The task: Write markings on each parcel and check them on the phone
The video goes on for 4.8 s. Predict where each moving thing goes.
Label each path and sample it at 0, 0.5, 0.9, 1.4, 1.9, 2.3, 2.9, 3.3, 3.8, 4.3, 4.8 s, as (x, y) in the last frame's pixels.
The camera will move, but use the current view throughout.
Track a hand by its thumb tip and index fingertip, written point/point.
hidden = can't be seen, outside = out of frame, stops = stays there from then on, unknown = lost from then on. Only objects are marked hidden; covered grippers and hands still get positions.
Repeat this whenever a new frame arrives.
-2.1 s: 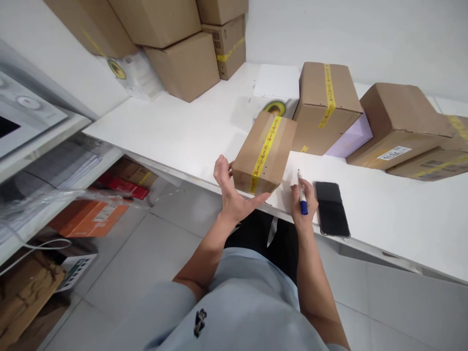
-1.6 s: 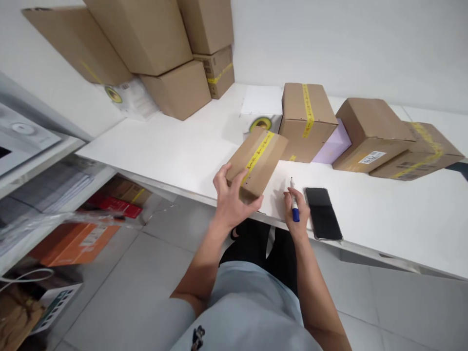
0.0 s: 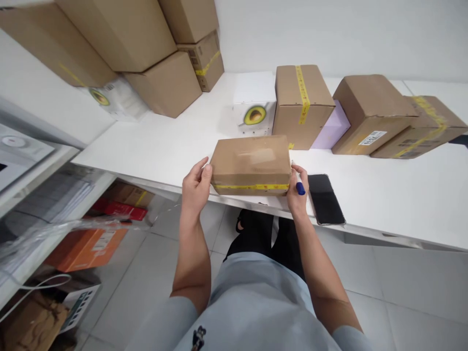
long cardboard box with yellow tape: (251, 165) (249, 159) (250, 167) (250, 169) (248, 166) (248, 166) (249, 166) (238, 157) (239, 154) stops
white marker with blue cap: (298, 180) (310, 187) (302, 190) (361, 177) (339, 163) (337, 159) (346, 166) (298, 180) (287, 182) stops
black smartphone: (326, 199) (326, 199) (326, 199) (326, 199) (326, 199) (326, 199) (326, 199) (326, 199) (326, 199) (321, 197) (329, 209)
left hand: (209, 163)/(208, 157) (203, 163)/(203, 152) (205, 163)/(208, 152) (265, 182)/(269, 175) (282, 182)/(283, 171) (280, 185)/(284, 171) (281, 183)/(284, 171) (269, 172)/(269, 158) (262, 165)/(263, 149) (263, 161)/(263, 146) (292, 223)/(298, 214)
right hand: (293, 168)/(290, 167) (301, 170)/(295, 167) (293, 180)/(293, 174) (340, 166)/(338, 163) (321, 152)/(308, 159) (315, 152)/(306, 162) (327, 152)/(315, 159) (300, 175)/(293, 164) (301, 182)/(299, 169) (313, 213)/(335, 195) (326, 221)/(352, 206)

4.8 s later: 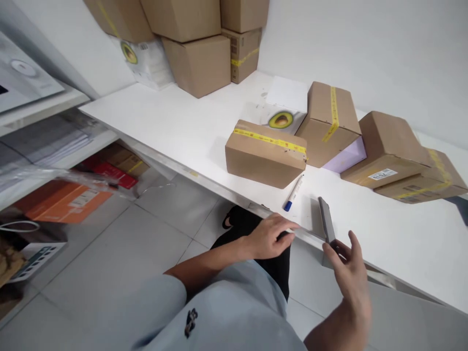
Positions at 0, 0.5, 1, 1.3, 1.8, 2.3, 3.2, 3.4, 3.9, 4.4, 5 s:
black smartphone: (327, 229) (305, 216) (307, 210) (304, 209) (305, 201) (307, 201) (302, 198) (300, 198) (298, 198) (299, 197) (311, 207)
left hand: (293, 233)/(300, 226) (290, 228)/(296, 208) (270, 207)/(279, 201) (262, 204)/(273, 202) (261, 197)/(270, 193) (267, 195)/(274, 193) (267, 194)/(273, 192) (267, 193)/(272, 191) (267, 194)/(273, 191) (268, 195)/(273, 192) (274, 209)/(292, 202)
right hand: (323, 239)/(347, 232) (280, 245)/(318, 224) (304, 221)/(306, 209) (296, 223)/(303, 213) (295, 214)/(303, 204) (295, 215)/(307, 205) (291, 214)/(307, 206) (290, 213)/(306, 206) (290, 213)/(306, 205) (290, 214)/(307, 205) (280, 230)/(311, 206)

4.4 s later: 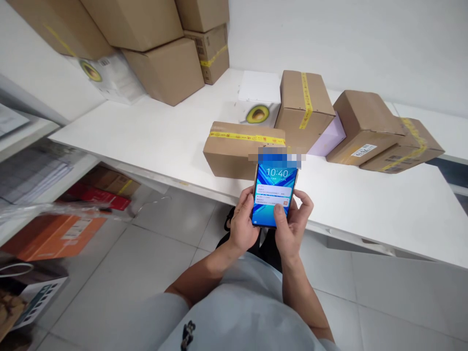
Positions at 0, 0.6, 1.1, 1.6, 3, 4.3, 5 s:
long cardboard box with yellow tape: (243, 148) (243, 148) (243, 148) (243, 148) (228, 154) outside (449, 161)
black smartphone: (276, 189) (292, 197) (327, 199) (314, 188) (318, 192) stops
left hand: (252, 191)/(259, 187) (261, 205)/(279, 194) (270, 203)/(276, 185) (209, 150)/(192, 141) (180, 159)/(184, 164) (245, 172)/(249, 174) (247, 177)/(251, 178)
right hand: (277, 206)/(293, 194) (272, 223)/(299, 194) (306, 209)/(342, 202) (303, 197)/(331, 190) (255, 189)/(282, 151) (454, 205)/outside (400, 180)/outside

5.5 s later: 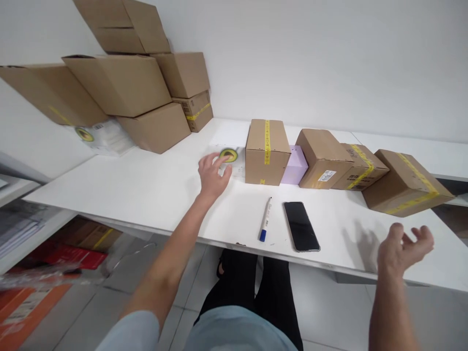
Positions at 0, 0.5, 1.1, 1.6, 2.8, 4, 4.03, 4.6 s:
white marker with blue cap: (266, 218) (266, 218) (266, 218) (266, 219) (277, 221) (266, 223) (265, 222) (263, 231)
white Super Meal box with avocado print: (229, 149) (230, 149) (219, 142) (211, 159) (219, 187) (221, 194) stops
left hand: (229, 166)/(229, 159) (241, 143)/(231, 141) (219, 170)/(207, 152) (212, 198)/(185, 169) (208, 213)/(198, 192) (212, 221)/(195, 200) (213, 221)/(194, 199) (218, 218)/(210, 202)
right hand: (387, 225)/(421, 226) (364, 260)/(379, 259) (287, 258)/(283, 256) (272, 231)/(265, 218) (268, 221)/(271, 212) (255, 225)/(256, 214) (254, 225)/(256, 214) (252, 227)/(254, 215)

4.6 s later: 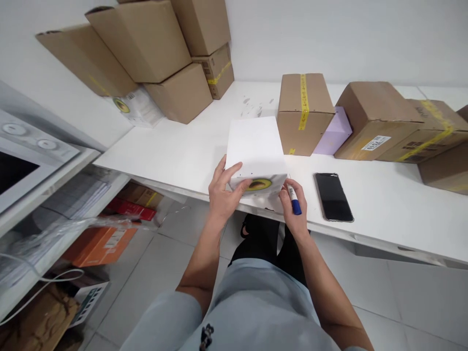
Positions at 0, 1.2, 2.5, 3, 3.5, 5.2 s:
white marker with blue cap: (292, 198) (314, 179) (303, 199) (292, 184) (292, 181) hidden
white Super Meal box with avocado print: (255, 158) (254, 167) (255, 172) (256, 167) stops
left hand: (250, 182)/(241, 167) (243, 190)/(228, 164) (241, 196)/(216, 178) (246, 197)/(242, 177) (248, 195)/(241, 177) (229, 193)/(228, 184)
right hand: (282, 193)/(283, 183) (280, 198)/(300, 171) (278, 202)/(293, 187) (273, 198)/(274, 182) (274, 197)/(272, 184) unknown

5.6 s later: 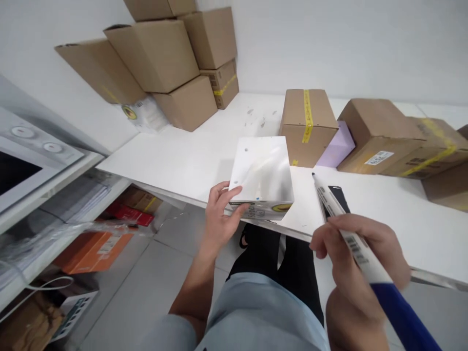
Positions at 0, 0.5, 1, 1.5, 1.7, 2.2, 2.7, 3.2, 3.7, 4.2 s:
white marker with blue cap: (362, 258) (320, 189) (325, 185) (338, 174) (337, 174) (331, 175) (331, 174) (365, 205) (294, 206) (294, 204)
black smartphone: (338, 200) (338, 200) (338, 200) (338, 200) (338, 200) (338, 200) (338, 200) (338, 200) (338, 200) (340, 210)
white Super Meal box with avocado print: (262, 175) (265, 171) (264, 170) (264, 170) (264, 170) (265, 170) (265, 170) (268, 169) (266, 167) (267, 165)
left hand: (247, 202)/(241, 189) (255, 205)/(247, 190) (254, 201)/(252, 191) (254, 200)/(251, 190) (254, 200)/(251, 190) (254, 201)/(250, 189) (254, 201)/(251, 190) (252, 196)/(248, 183) (251, 192)/(246, 176) (249, 195)/(230, 174)
right hand: (322, 224)/(329, 213) (284, 184)/(294, 178) (277, 183)/(276, 173) (280, 184)/(280, 184) (278, 185)/(278, 187) (274, 187)/(275, 191) (275, 186)/(276, 189) (339, 183)/(341, 170) (303, 194)/(295, 182) (325, 220)/(353, 205)

